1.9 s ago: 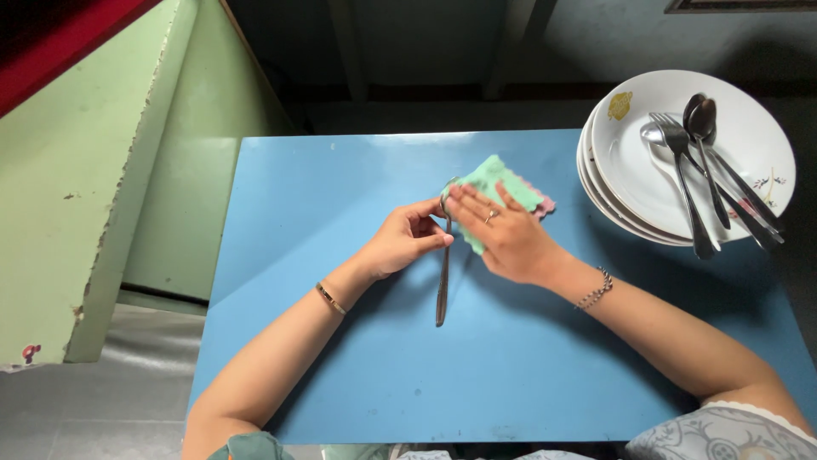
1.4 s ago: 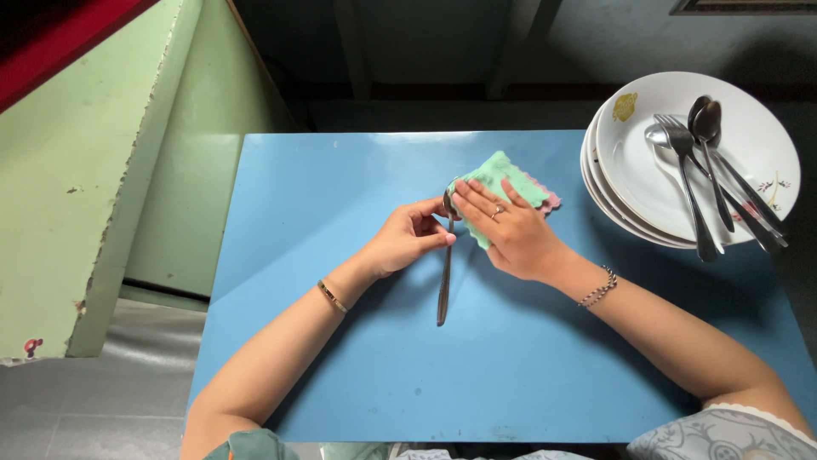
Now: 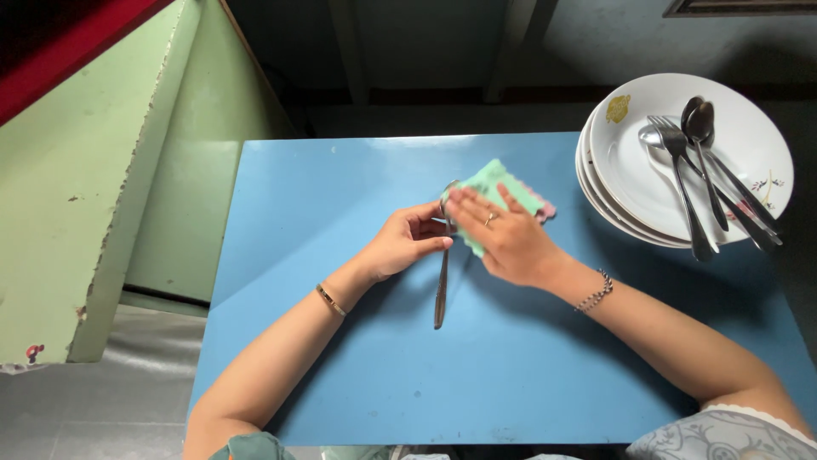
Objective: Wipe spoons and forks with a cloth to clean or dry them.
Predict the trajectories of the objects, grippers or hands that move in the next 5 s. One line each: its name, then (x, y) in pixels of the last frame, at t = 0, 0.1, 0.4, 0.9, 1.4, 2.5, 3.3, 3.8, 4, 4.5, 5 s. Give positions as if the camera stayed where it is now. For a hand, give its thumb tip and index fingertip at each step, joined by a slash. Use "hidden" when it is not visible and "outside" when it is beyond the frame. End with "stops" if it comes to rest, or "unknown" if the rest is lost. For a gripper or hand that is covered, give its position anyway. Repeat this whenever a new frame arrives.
small metal spoon: (444, 257) (444, 256) (446, 256) (445, 258) (421, 251) (291, 205) (274, 199) stops
green and pink cloth: (495, 203) (499, 197) (492, 208) (498, 199) (472, 231) (464, 242) (485, 226) (451, 219) (449, 219) (459, 204) (451, 203)
left hand: (451, 246)/(456, 203) (451, 244)/(455, 200) (450, 247)/(455, 203) (451, 245)/(458, 203) (423, 225)/(445, 194) (302, 181)/(286, 160) (432, 234)/(409, 144) (431, 197)/(434, 208) (425, 197)/(430, 190) (425, 212)/(443, 178) (440, 221)/(436, 212)
right hand: (486, 241)/(448, 206) (490, 231)/(451, 195) (480, 244)/(444, 210) (490, 231)/(451, 195) (462, 270)/(425, 246) (470, 269)/(428, 259) (489, 217)/(486, 197) (483, 227)/(484, 177) (475, 222)/(469, 207) (483, 229)/(516, 139) (611, 183)/(629, 176)

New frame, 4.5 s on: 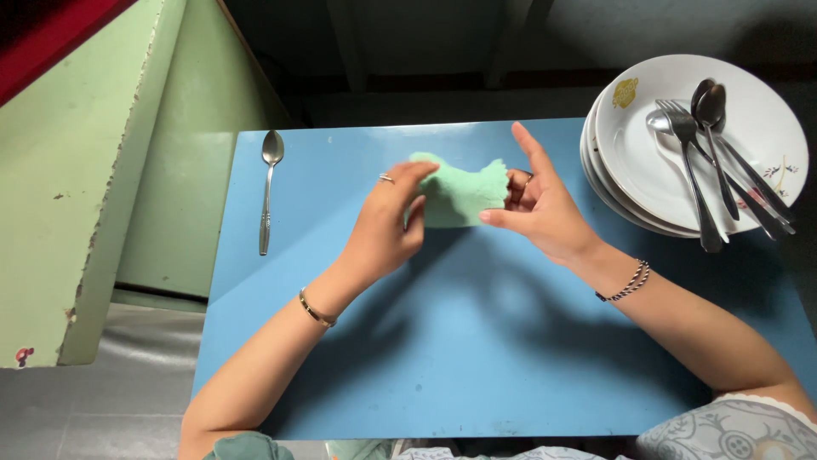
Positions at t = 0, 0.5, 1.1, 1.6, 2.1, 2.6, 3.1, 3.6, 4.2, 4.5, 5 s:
green and pink cloth: (457, 193) (448, 192) (440, 194) (428, 195) (446, 194) (464, 184) (454, 194) (455, 175) (460, 180) (480, 195) (487, 191)
metal fork: (692, 172) (692, 172) (711, 132) (471, 259) (449, 245) (457, 237) (451, 236) (445, 234) (443, 230) (460, 237) (462, 235)
left hand: (421, 202)/(439, 166) (437, 212)/(433, 202) (433, 210)/(439, 194) (434, 211)/(430, 193) (459, 209)/(453, 198) (472, 197)/(463, 176) (459, 192)/(453, 188) (457, 185)/(453, 169) (457, 182)/(455, 177) (479, 195)/(474, 199) (479, 225)/(446, 250)
right hand: (482, 218)/(516, 125) (614, 169)/(632, 162) (721, 159)/(731, 166) (469, 245)/(464, 250) (451, 254)/(448, 259) (453, 253)/(450, 259) (450, 258)/(445, 261) (449, 263)/(444, 264) (489, 203)/(487, 170) (473, 220)/(474, 204) (474, 208)/(472, 192)

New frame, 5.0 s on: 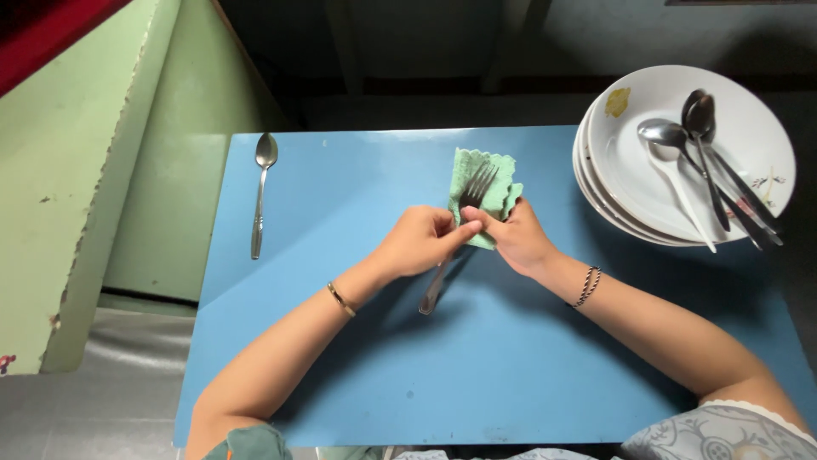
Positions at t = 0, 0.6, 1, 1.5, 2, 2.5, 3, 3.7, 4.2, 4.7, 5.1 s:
green and pink cloth: (484, 194) (478, 184) (476, 183) (467, 200) (468, 202) (460, 203) (499, 167) (476, 186) (485, 176) (482, 177) (484, 152)
metal fork: (458, 239) (450, 227) (446, 227) (445, 229) (448, 232) (440, 225) (437, 218) (447, 224) stops
left hand: (476, 229)/(442, 253) (453, 232)/(460, 231) (450, 228)/(457, 228) (447, 222)/(456, 228) (449, 230)/(458, 228) (434, 210)/(449, 225) (433, 211)/(446, 216) (442, 222)/(458, 228) (446, 223)/(460, 231) (443, 223)/(458, 230) (439, 213)/(458, 227)
right hand: (471, 211)/(469, 195) (480, 194)/(468, 178) (479, 197)/(457, 182) (464, 220)/(448, 196) (482, 222)/(449, 209) (464, 222)/(447, 201) (510, 196)/(508, 146) (488, 205)/(454, 185) (497, 196)/(467, 169) (495, 196)/(462, 173) (508, 174)/(487, 145)

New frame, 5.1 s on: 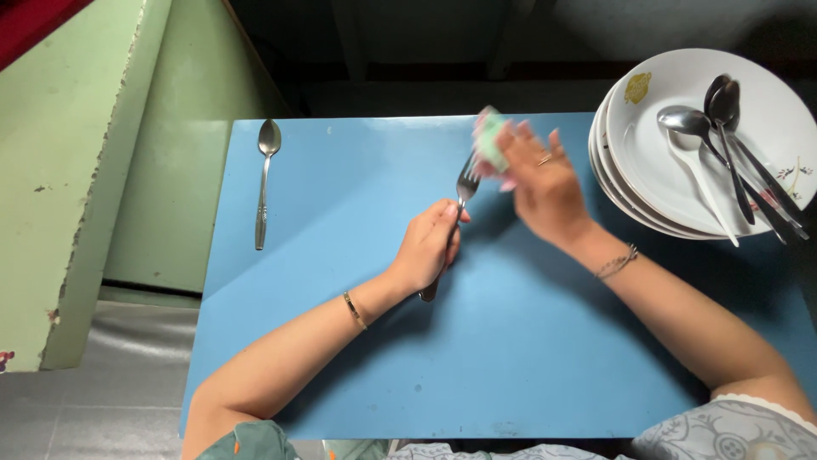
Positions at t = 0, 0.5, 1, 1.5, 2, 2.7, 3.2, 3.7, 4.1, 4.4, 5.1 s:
green and pink cloth: (495, 146) (491, 173) (478, 195) (482, 189) (496, 172) (482, 188) (485, 191) (484, 177) (482, 180) (474, 188) (482, 178)
left hand: (449, 208)/(468, 223) (448, 215)/(466, 226) (446, 216)/(466, 228) (446, 217)/(463, 228) (449, 214)/(462, 226) (461, 225)/(471, 221) (464, 228)/(475, 222) stops
right hand: (520, 168)/(499, 138) (502, 189)/(469, 174) (481, 217)/(460, 196) (496, 209)/(465, 189) (500, 191)/(478, 168) (488, 209)/(463, 184) (484, 209)/(472, 186) (492, 200)/(482, 167) (497, 199)/(480, 169) (491, 218)/(476, 180) (494, 215)/(477, 169)

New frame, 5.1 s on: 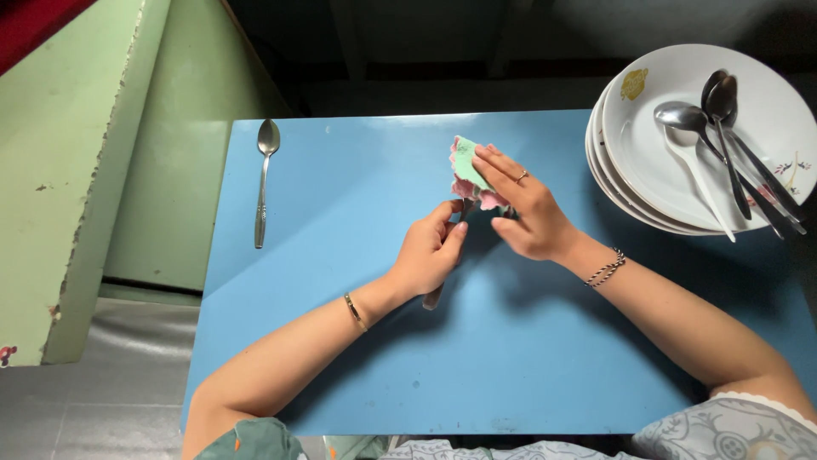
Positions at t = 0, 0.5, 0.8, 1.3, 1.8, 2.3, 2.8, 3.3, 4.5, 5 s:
green and pink cloth: (476, 172) (491, 163) (479, 168) (502, 154) (480, 178) (489, 204) (503, 186) (489, 192) (481, 180) (469, 192)
left hand: (459, 228)/(471, 212) (462, 231)/(476, 213) (461, 227)/(474, 209) (458, 223)/(472, 202) (457, 222)/(468, 199) (450, 217)/(463, 197) (454, 220)/(469, 202) (459, 221)/(473, 195) (457, 224)/(475, 202) (455, 223)/(474, 204)
right hand: (489, 210)/(471, 164) (490, 180)/(489, 158) (480, 188)/(479, 168) (498, 169)/(493, 152) (475, 200)/(472, 179) (490, 204)/(481, 195) (491, 221)/(519, 186) (464, 213)/(490, 186) (480, 190)/(466, 183) (483, 197)/(452, 198)

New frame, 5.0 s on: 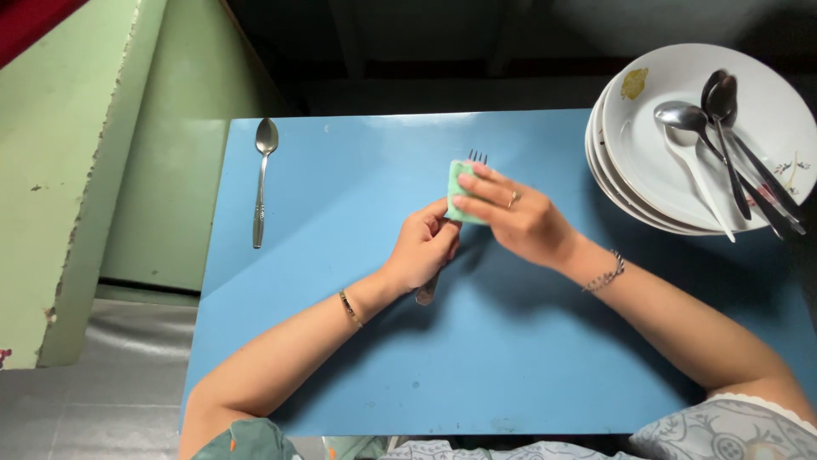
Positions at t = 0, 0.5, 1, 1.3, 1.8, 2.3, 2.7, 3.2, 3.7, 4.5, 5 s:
green and pink cloth: (470, 193) (478, 183) (490, 174) (473, 194) (480, 186) (487, 175) (482, 180) (490, 171) (492, 171) (480, 187) (487, 177)
left hand: (455, 224)/(474, 205) (451, 217)/(468, 189) (455, 222)/(472, 194) (452, 221)/(470, 191) (452, 218)/(467, 189) (454, 220)/(471, 192) stops
right hand: (483, 198)/(452, 199) (496, 189)/(466, 187) (504, 179)/(481, 166) (488, 201)/(457, 194) (491, 195)/(469, 181) (500, 185)/(479, 167) (496, 190)/(472, 176) (502, 177)/(483, 160) (505, 176)/(483, 161) (494, 195)/(469, 184) (502, 185)/(478, 170)

